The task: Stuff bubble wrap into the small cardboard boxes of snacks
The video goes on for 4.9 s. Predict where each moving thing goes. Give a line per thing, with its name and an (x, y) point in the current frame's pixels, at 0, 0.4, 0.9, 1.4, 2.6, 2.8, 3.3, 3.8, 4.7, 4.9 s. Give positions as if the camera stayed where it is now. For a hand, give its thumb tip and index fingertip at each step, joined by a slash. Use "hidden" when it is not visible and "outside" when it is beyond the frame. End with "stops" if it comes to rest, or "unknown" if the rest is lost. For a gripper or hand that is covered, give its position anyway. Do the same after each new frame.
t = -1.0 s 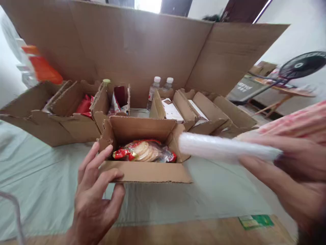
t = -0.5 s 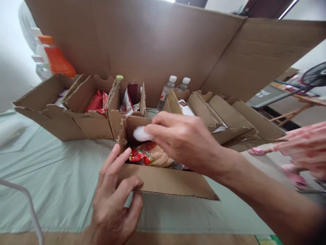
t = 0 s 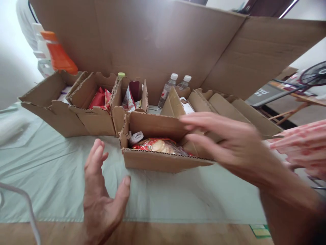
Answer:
small cardboard box with cracker packet: (162, 144) (160, 146) (144, 144) (145, 180) (144, 157) (144, 158) (154, 155) (165, 133) (160, 111) (160, 111)
small cardboard box with maroon snack pouch: (130, 99) (130, 99) (130, 99) (130, 99) (130, 99) (130, 99) (130, 99) (130, 99) (130, 99) (125, 113)
left hand: (127, 174)/(104, 147) (142, 163)/(132, 139) (102, 187)/(92, 151) (110, 220)/(96, 187) (150, 226)/(124, 198) (148, 228)/(128, 196) (165, 227)/(148, 191) (173, 184)/(166, 157) (103, 199)/(105, 184) (102, 199)/(105, 185)
right hand: (189, 136)/(180, 126) (188, 169)/(186, 156) (186, 189)/(188, 168) (176, 200)/(175, 173) (170, 147)/(176, 129) (169, 147)/(173, 130) (174, 153)/(173, 138) (189, 149)/(181, 142) (136, 127)/(132, 105) (128, 117)/(123, 116)

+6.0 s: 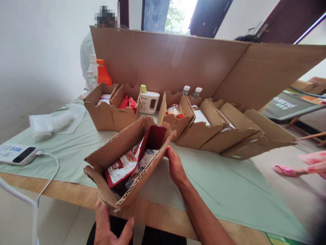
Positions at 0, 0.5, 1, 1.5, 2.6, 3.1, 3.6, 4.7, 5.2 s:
small cardboard box with maroon snack pouch: (131, 162) (172, 143) (178, 139) stops
bubble wrap sheet: (42, 125) (42, 125) (42, 125) (42, 125) (48, 136) (106, 189) (146, 187) (151, 189) (153, 184)
left hand: (126, 209)/(109, 189) (147, 157)/(144, 142) (136, 169)/(132, 154) (105, 173)/(109, 164) (100, 174)/(103, 161) (103, 175)/(97, 161) (125, 183)/(119, 168) (127, 182)/(125, 167) (136, 181)/(142, 174)
right hand: (167, 146)/(157, 145) (187, 166)/(188, 157) (200, 171)/(200, 169) (106, 158)/(98, 159) (67, 128)/(64, 123) (135, 162)/(138, 164) (185, 180)/(183, 172) (173, 186)/(174, 183) (149, 187)/(143, 177)

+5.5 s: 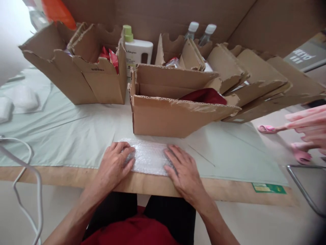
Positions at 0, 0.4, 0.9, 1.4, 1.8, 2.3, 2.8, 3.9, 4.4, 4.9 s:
bubble wrap sheet: (149, 157) (147, 158) (145, 173) (141, 178) (112, 158) (111, 151) (111, 146) (128, 173) (171, 181) (286, 64)
left hand: (131, 156)/(134, 150) (122, 153)/(115, 147) (116, 156)/(112, 146) (109, 159)/(112, 145) (102, 140)/(107, 124) (106, 170)/(111, 163) (103, 161)/(103, 148) (128, 177)/(128, 164) (154, 177)/(156, 146) (142, 116)/(149, 115)
right hand: (166, 163)/(164, 150) (170, 152)/(170, 146) (169, 177)/(167, 161) (167, 186)/(161, 168) (125, 184)/(121, 174) (135, 177)/(135, 164) (122, 166)/(114, 162) (137, 184)/(135, 168) (177, 186)/(173, 175) (281, 78)/(294, 54)

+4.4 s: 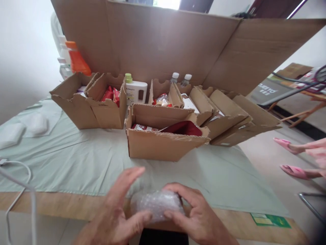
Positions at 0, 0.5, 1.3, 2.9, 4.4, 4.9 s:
small cardboard box with maroon snack pouch: (164, 134) (165, 131) (164, 131) (163, 133) (151, 164) (142, 151)
bubble wrap sheet: (157, 205) (221, 116) (178, 140) hidden (143, 166) (143, 166)
left hand: (143, 201)/(145, 170) (134, 144)/(139, 143) (132, 146)/(140, 144) (144, 145)/(133, 128) (112, 157)/(112, 138) unknown
right hand: (164, 211)/(161, 200) (221, 122)/(228, 107) (187, 137)/(187, 135) (178, 151)/(182, 143) (170, 205)/(179, 186) (155, 178)/(156, 167)

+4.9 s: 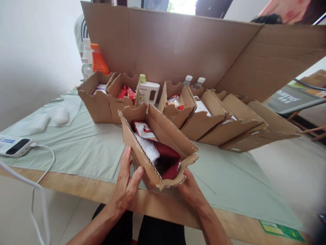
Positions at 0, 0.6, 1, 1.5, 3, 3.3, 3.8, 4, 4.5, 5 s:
small cardboard box with maroon snack pouch: (155, 146) (160, 133) (153, 119) (149, 109) (147, 95) stops
small cardboard box with red snack packets: (122, 97) (122, 97) (122, 97) (122, 97) (125, 128) (161, 152) (167, 136) (164, 130) stops
right hand: (166, 173)/(166, 164) (158, 162)/(163, 153) (158, 144)/(160, 139) (157, 147)/(153, 146) (139, 144)/(135, 145) (212, 165)/(215, 148) (177, 160)/(180, 159) (179, 155)/(180, 148) (179, 167)/(178, 163) (116, 158)/(111, 158)

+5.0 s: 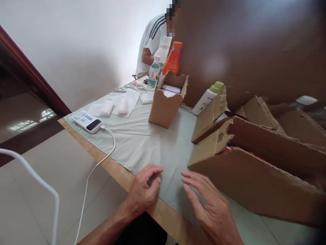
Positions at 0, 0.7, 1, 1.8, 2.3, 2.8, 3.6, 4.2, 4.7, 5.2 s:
bubble wrap sheet: (122, 106) (122, 106) (123, 104) (176, 178) outside outside (217, 242) (222, 229) (225, 231) (224, 232)
left hand: (159, 177)/(165, 172) (156, 175)/(164, 170) (157, 176)/(165, 174) (159, 173)/(167, 168) outside outside (200, 225)/(187, 192) (179, 188)/(170, 164) (196, 219)/(199, 208) (174, 192)/(168, 184)
right hand: (185, 185)/(178, 181) (131, 110)/(127, 110) (120, 119)/(118, 109) (198, 196)/(200, 179) outside outside outside outside outside/(229, 224) outside

